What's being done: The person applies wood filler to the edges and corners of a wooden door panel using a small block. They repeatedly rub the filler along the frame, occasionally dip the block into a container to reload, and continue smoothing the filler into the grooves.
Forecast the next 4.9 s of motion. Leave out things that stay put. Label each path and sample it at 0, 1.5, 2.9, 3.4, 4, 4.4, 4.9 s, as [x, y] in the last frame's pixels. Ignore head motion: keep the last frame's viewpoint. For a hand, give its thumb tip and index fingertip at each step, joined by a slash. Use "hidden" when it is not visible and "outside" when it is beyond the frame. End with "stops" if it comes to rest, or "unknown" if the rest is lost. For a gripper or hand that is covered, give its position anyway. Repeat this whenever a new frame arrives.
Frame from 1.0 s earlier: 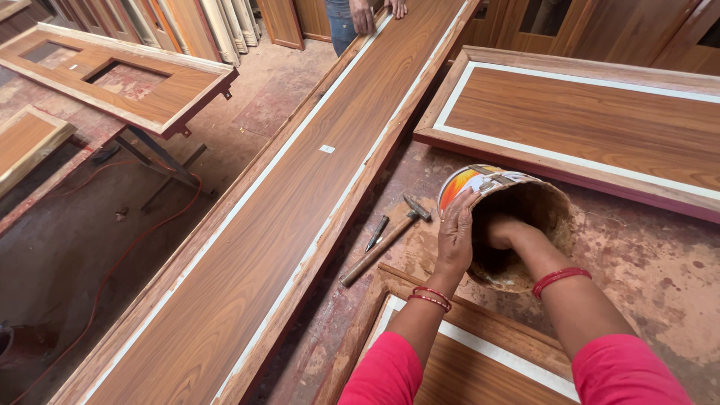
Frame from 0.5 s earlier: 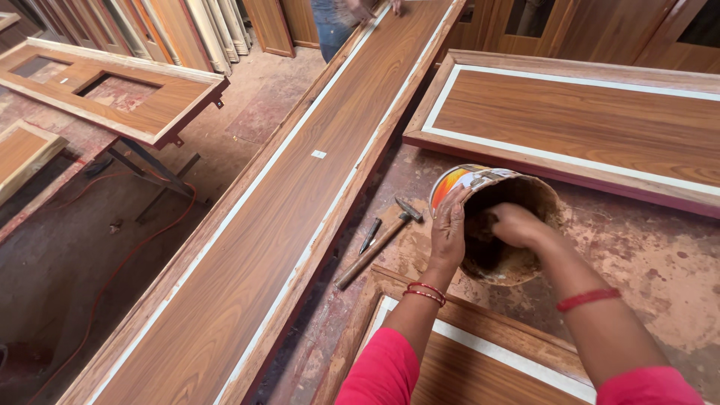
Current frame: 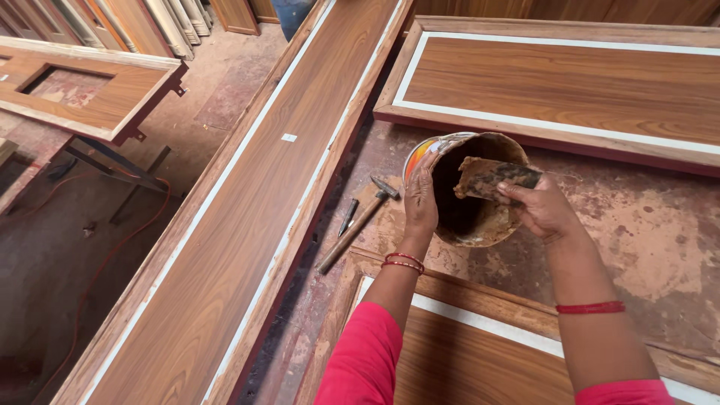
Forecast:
white and orange filler can: [466, 187] [475, 190] [430, 151] [429, 162] stops
flat filler-covered metal scraper: [495, 180] hidden [498, 172] [495, 230] [497, 335] outside outside
left hand: [425, 171]/[436, 154] [432, 175]/[443, 158] [382, 121]/[378, 118] [481, 265]/[476, 243] [475, 366]/[487, 346] outside outside
right hand: [502, 183]/[501, 174] [480, 212]/[468, 211] [515, 175]/[505, 164] [498, 245]/[502, 227] [503, 375]/[496, 349] outside/[549, 396] outside

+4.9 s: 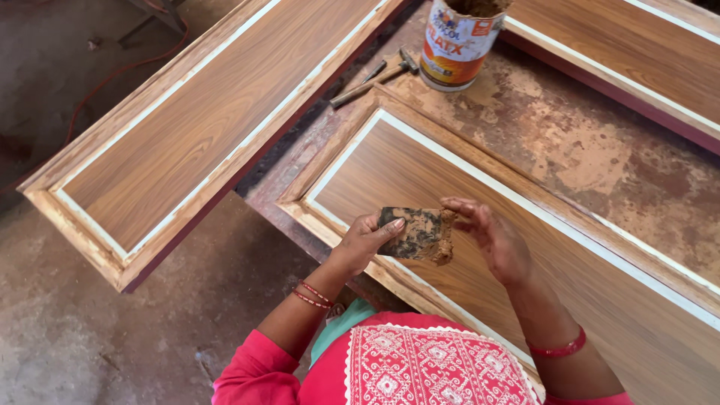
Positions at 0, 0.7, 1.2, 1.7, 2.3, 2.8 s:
flat filler-covered metal scraper: [416, 234] [402, 236] [392, 239] [380, 239] [357, 235] [285, 255]
left hand: [399, 223]/[406, 227] [382, 225]/[391, 224] [374, 228]/[384, 227] [364, 228]/[376, 230] [343, 229]/[353, 225] [275, 257]/[275, 242]
right hand: [485, 205]/[450, 202] [488, 217]/[450, 204] [439, 257]/[421, 229] [415, 293]/[407, 259] [413, 238]/[389, 226] [366, 227]/[355, 209]

